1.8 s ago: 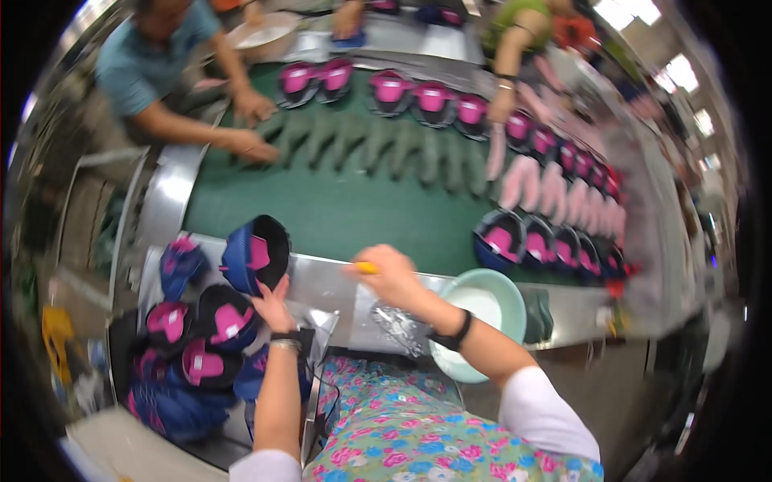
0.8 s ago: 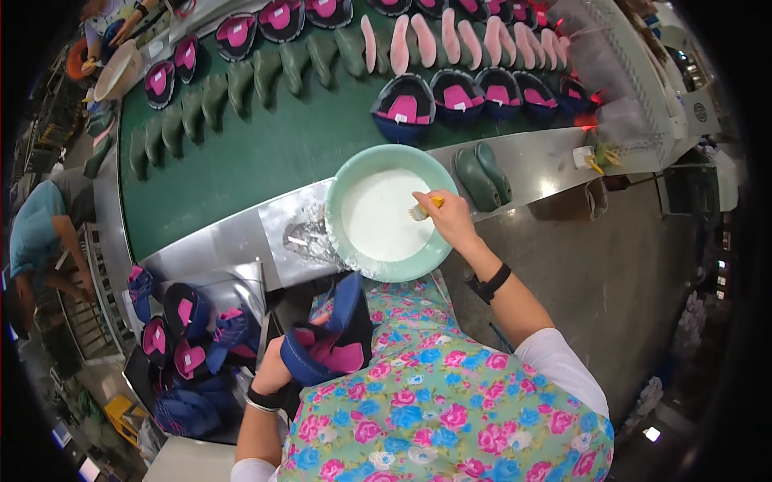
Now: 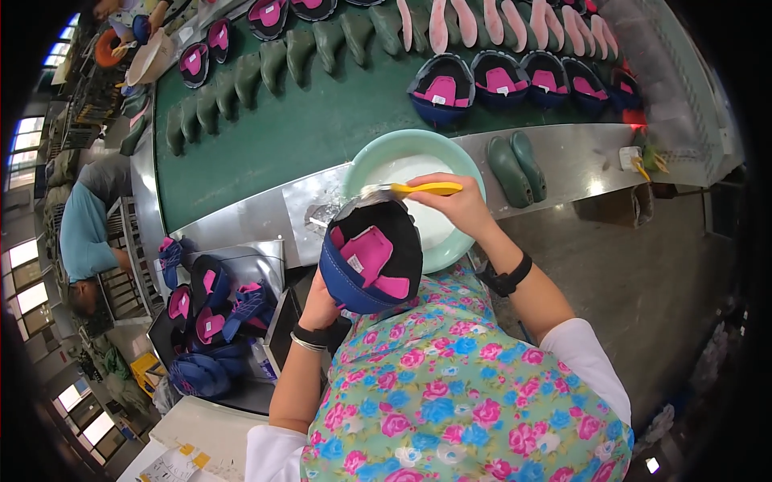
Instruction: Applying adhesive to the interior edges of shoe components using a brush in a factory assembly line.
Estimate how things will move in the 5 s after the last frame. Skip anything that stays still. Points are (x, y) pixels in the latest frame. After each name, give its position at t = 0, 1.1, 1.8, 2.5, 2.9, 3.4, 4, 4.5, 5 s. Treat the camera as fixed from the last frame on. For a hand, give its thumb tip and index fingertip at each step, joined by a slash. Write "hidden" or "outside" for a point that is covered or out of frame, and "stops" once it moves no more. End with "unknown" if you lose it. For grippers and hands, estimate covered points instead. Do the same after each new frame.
yellow-handled glue brush: (413, 189) (331, 195) (364, 193) (374, 117) (408, 103) (257, 242) (403, 205) (434, 184) (428, 180)
navy shoe upper with pink lining: (372, 255) (301, 266) (329, 279) (339, 98) (388, 93) (410, 85) stops
navy shoe upper with pink lining: (210, 281) (210, 281) (210, 281) (210, 281) (213, 287) (207, 212) (314, 251) (374, 272) (380, 239)
left hand: (351, 275)/(340, 240) (280, 268)/(289, 251) (310, 259)/(321, 254) (288, 195)/(273, 182) (224, 287)/(236, 286) (240, 239)/(240, 237) (300, 273)/(285, 248) (355, 299)/(346, 267) (364, 265)/(348, 231)
right hand: (414, 200)/(411, 188) (334, 207)/(328, 196) (350, 191)/(366, 186) (372, 137)/(367, 123) (414, 109)/(409, 99) (263, 236)/(242, 220) (381, 209)/(377, 202) (434, 190)/(432, 179) (428, 182)/(429, 179)

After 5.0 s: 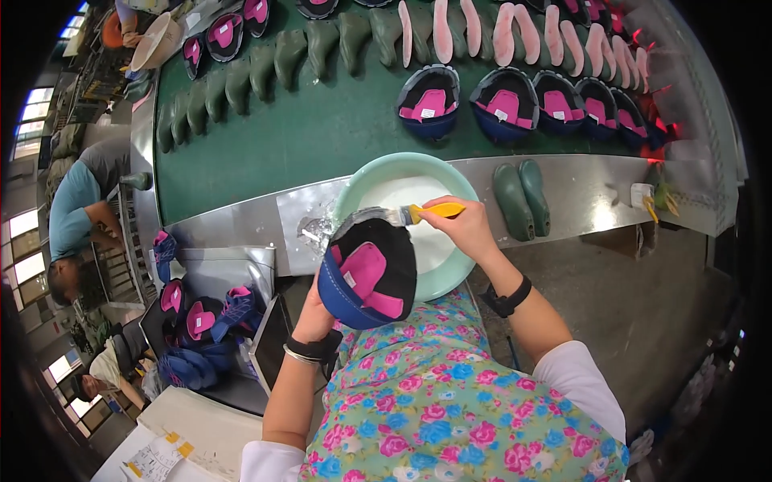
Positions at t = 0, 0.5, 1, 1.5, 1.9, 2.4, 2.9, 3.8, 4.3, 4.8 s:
yellow-handled glue brush: (425, 212) (398, 240) (250, 279) (347, 230) (314, 171) (391, 109) (245, 247) (405, 223) (448, 217) (443, 230)
navy shoe upper with pink lining: (368, 270) (323, 238) (298, 282) (313, 264) (296, 154) (402, 99) (437, 99) stops
navy shoe upper with pink lining: (239, 312) (239, 312) (239, 312) (239, 312) (239, 312) (239, 312) (221, 246) (331, 321) (372, 348) (381, 281)
left hand: (350, 293)/(337, 254) (304, 259)/(295, 230) (273, 267)/(294, 258) (279, 261)/(290, 256) (288, 197)/(267, 167) (230, 351)/(208, 331) (179, 247)/(180, 236) (303, 344)/(287, 305) (363, 388)/(352, 341) (361, 312)/(345, 270)
right hand: (425, 216)/(426, 210) (392, 241)/(404, 243) (260, 284)/(250, 272) (326, 215)/(342, 216) (311, 197)/(306, 171) (393, 124)/(387, 108) (242, 259)/(222, 258) (383, 224)/(389, 219) (448, 223)/(448, 214) (445, 240)/(443, 223)

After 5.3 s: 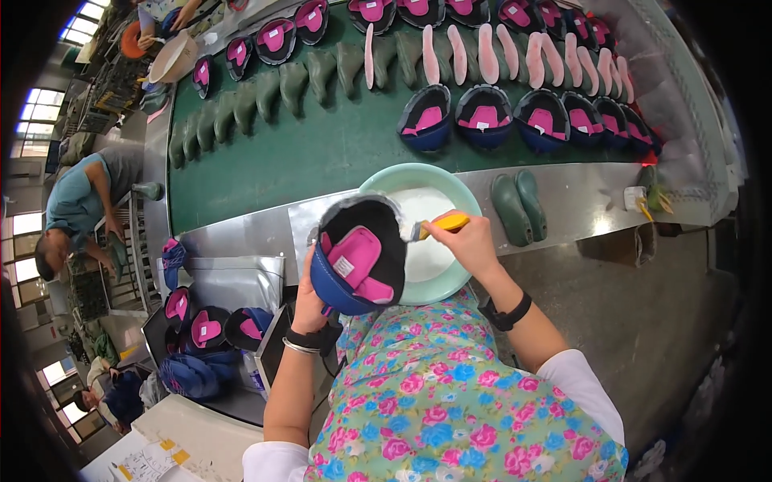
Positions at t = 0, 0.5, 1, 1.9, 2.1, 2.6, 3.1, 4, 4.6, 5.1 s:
yellow-handled glue brush: (434, 225) (404, 233) (263, 260) (337, 176) (344, 161) (371, 148) (357, 165) (257, 245) (254, 256) (335, 226)
navy shoe upper with pink lining: (358, 254) (329, 231) (297, 282) (316, 162) (320, 138) (367, 133) stops
navy shoe upper with pink lining: (250, 328) (250, 328) (250, 328) (250, 328) (250, 328) hidden hidden (230, 221) (228, 228) (256, 292)
left hand: (339, 277)/(321, 239) (310, 256)/(295, 225) (284, 269)/(297, 248) (312, 199)/(293, 172) (313, 185)/(290, 162) (239, 329)/(252, 330) (252, 304)/(254, 304) (212, 253)/(206, 236) (226, 252)/(211, 224) (200, 256)/(196, 226)
right hand: (428, 227)/(436, 224) (401, 235)/(408, 232) (269, 264)/(263, 251) (327, 199)/(331, 179) (341, 178)/(337, 162) (381, 153)/(379, 149) (347, 171)/(345, 165) (259, 256)/(244, 240) (247, 283)/(240, 255) (311, 226)/(316, 217)

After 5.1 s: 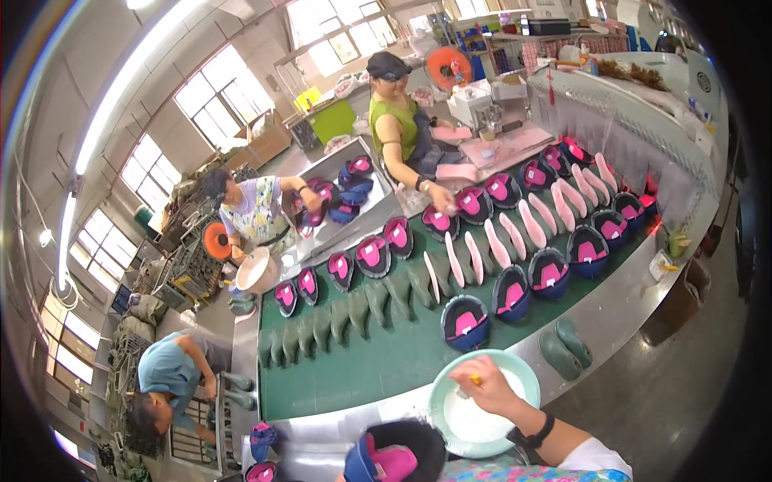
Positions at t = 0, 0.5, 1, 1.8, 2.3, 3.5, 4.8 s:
yellow-handled glue brush: (472, 382) (508, 388) (511, 378) (488, 399) (497, 390) (450, 385) (487, 316)
navy shoe upper with pink lining: (396, 455) outside outside (465, 444) (438, 415) (451, 435) (472, 313)
left hand: (345, 426)/(339, 404) outside/(429, 471) outside (452, 456)/(442, 439) (426, 431)/(414, 417) (435, 432)/(444, 425) (355, 476)/(329, 468)
right hand: (455, 384)/(454, 381) (503, 387)/(504, 380) (509, 381)/(510, 376) (494, 402)/(487, 390) (490, 392)/(498, 394) (451, 392)/(451, 385) (490, 325)/(486, 318)

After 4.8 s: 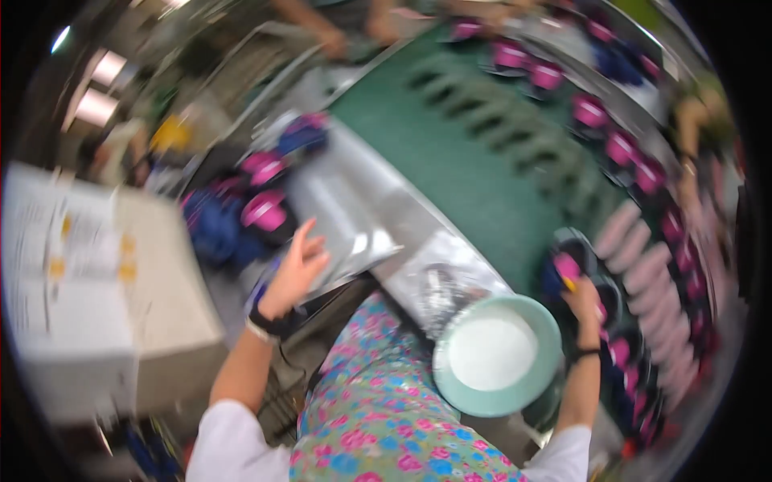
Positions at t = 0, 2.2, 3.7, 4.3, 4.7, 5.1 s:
yellow-handled glue brush: (569, 284) (370, 205) (510, 346) (516, 360) (499, 374) (499, 386)
navy shoe upper with pink lining: (567, 263) (593, 305) stops
navy shoe upper with pink lining: hidden (274, 254) (363, 359) (408, 362) (424, 364) (426, 326)
navy shoe upper with pink lining: hidden (379, 198) (346, 197) stops
short stack of navy shoe uppers: hidden (342, 186) (322, 198) stops
left hand: (324, 261)/(311, 225) (236, 255)/(237, 254) (348, 346)/(370, 318) (385, 368)/(394, 356) (416, 368)/(424, 345) (414, 337)/(419, 314)
right hand: (561, 292)/(566, 284) (362, 212)/(368, 208) (503, 339)/(507, 334) (511, 365)/(517, 359) (495, 385)/(503, 372) (499, 383)/(497, 387)

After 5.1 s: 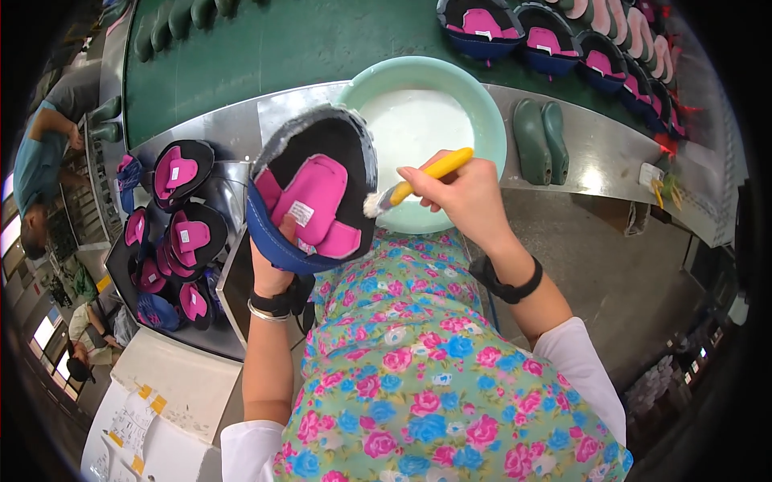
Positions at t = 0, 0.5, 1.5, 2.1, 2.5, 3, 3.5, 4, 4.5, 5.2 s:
yellow-handled glue brush: (419, 180) (374, 126) (308, 86) (410, 20) (178, 154) (150, 172) (217, 183) (439, 143) (396, 168) (391, 205)
navy shoe upper with pink lining: (312, 189) (296, 197) (306, 135) (428, 21) (447, 24) stops
navy shoe upper with pink lining: (182, 170) (182, 170) (182, 170) (182, 170) (180, 167) (147, 163) (188, 231) (318, 268) (355, 227) (291, 183)
short stack of navy shoe uppers: (168, 194) (168, 194) (168, 194) (168, 194) (167, 194) (182, 183) stops
left hand: (291, 215)/(281, 190) (254, 213)/(253, 192) (272, 148)/(274, 127) (187, 199)/(185, 194) (198, 184)/(216, 183) (197, 209)/(211, 207) (209, 237)/(208, 220) (292, 301)/(295, 283) (335, 242)/(322, 208) (268, 209)/(259, 184)
right hand: (410, 177)/(420, 182) (370, 133)/(375, 125) (281, 125)/(299, 95) (406, 35)/(406, 16) (178, 164)/(191, 154) (151, 187)/(156, 173) (201, 200)/(211, 178) (440, 147)/(443, 136) (408, 184)/(401, 159) (381, 216)/(395, 204)

